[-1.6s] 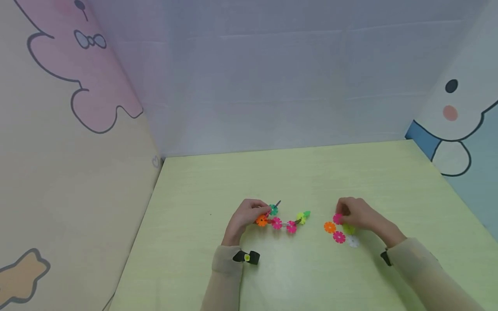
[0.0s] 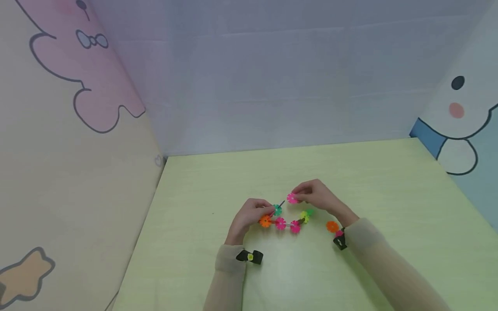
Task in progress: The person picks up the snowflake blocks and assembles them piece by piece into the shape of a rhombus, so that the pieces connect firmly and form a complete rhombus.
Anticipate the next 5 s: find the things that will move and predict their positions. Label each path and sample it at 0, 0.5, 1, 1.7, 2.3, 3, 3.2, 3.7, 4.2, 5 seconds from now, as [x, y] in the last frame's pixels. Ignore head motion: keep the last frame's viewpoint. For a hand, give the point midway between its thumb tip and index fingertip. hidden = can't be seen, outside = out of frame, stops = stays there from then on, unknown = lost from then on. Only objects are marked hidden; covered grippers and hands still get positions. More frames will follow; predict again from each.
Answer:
pink snowflake block: [293, 199] [288, 200] [287, 201] [287, 202] [286, 203] [283, 206] stops
right hand: [292, 197] [288, 197] [287, 198] [287, 198] [286, 199] [280, 202] [279, 203] [290, 195] [311, 201] [325, 226]

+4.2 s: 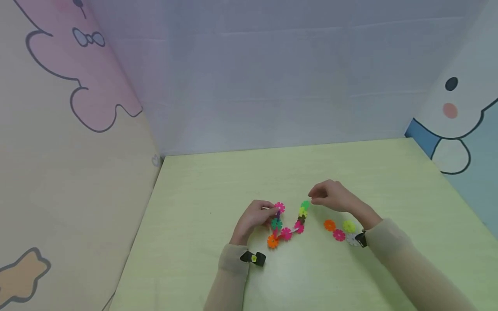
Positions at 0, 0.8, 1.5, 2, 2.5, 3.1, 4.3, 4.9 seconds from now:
orange snowflake block: [329, 225] [329, 225] [329, 224] [327, 222] [319, 210] [294, 202] [288, 203] [287, 204]
right hand: [309, 200] [323, 225] [324, 222] [325, 222] [317, 207] [295, 202] [287, 205] [286, 206]

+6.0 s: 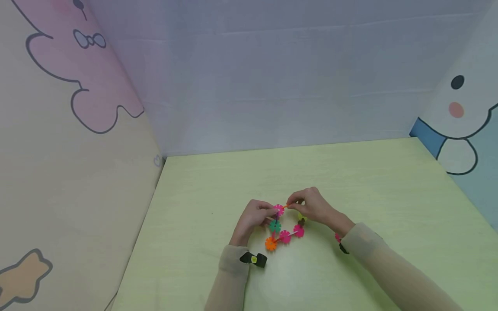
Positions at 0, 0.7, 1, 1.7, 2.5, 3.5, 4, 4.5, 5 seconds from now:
yellow snowflake block: [351, 230] [351, 230] [351, 230] [351, 230] [351, 230] [352, 227] [349, 221] [325, 205] [306, 199]
right hand: [286, 208] [286, 209] [285, 208] [304, 206] [345, 222] [350, 227] [348, 219] [325, 203] [306, 196]

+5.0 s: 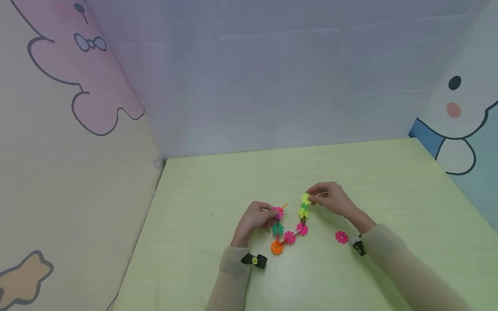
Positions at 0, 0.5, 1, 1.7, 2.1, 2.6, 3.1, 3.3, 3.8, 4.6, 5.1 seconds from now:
yellow snowflake block: [306, 200] [294, 201] [290, 202] [291, 203] [291, 204] stops
right hand: [306, 197] [294, 198] [291, 199] [290, 200] stops

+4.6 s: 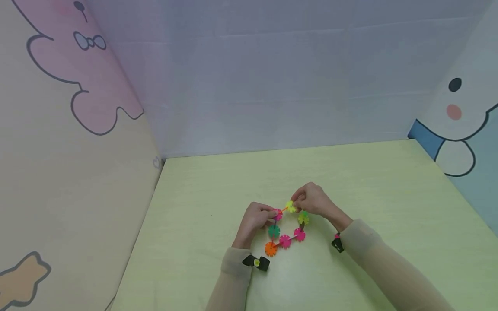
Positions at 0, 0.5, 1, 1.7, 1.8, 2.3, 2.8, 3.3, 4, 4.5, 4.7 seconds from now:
right hand: [291, 203] [291, 204] [291, 205] [288, 203] [288, 202] [286, 203] [292, 201] [314, 206] [334, 235] [338, 237] [338, 231]

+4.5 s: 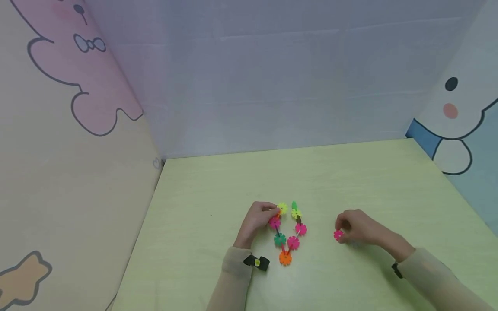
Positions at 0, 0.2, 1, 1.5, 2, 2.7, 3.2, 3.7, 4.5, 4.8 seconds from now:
pink snowflake block: [338, 235] [338, 229] [316, 207] [297, 199] [290, 202] [288, 203] stops
right hand: [336, 235] [336, 230] [314, 205] [296, 198] [289, 199] [288, 202] stops

